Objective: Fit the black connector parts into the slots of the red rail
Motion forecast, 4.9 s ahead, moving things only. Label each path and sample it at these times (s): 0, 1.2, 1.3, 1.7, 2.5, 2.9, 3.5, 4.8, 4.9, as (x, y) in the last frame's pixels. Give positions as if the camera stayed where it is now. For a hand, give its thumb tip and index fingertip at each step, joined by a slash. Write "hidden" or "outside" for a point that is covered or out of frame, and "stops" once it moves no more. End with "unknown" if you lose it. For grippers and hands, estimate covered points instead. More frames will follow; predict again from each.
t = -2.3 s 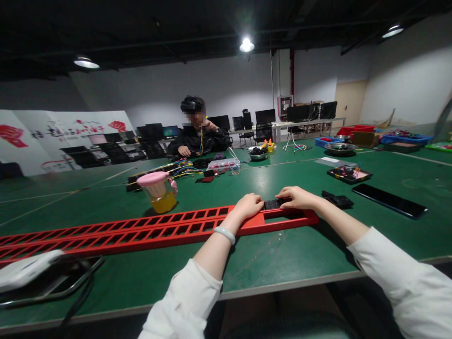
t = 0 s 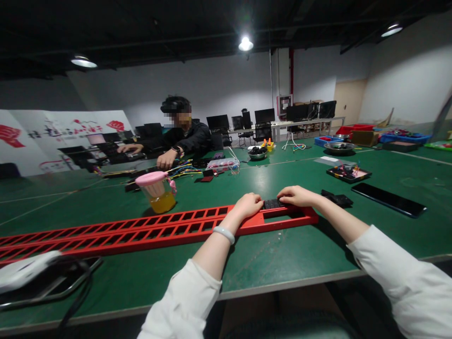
right hand: (282, 202)/(277, 200) (286, 202)/(277, 200) (286, 202)/(277, 199) (290, 199)/(282, 195) (325, 194)/(322, 192) (322, 194)/(319, 192) (320, 190)/(318, 189) (317, 190)/(314, 187) (311, 189)/(312, 185)

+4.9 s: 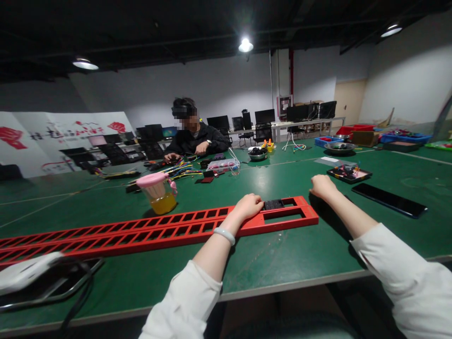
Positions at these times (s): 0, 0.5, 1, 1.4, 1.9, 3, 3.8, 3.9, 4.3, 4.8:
right hand: (311, 190)/(312, 185) (288, 202)/(280, 191) (290, 206)/(280, 192) (289, 207)/(280, 193) (290, 207)/(280, 194) stops

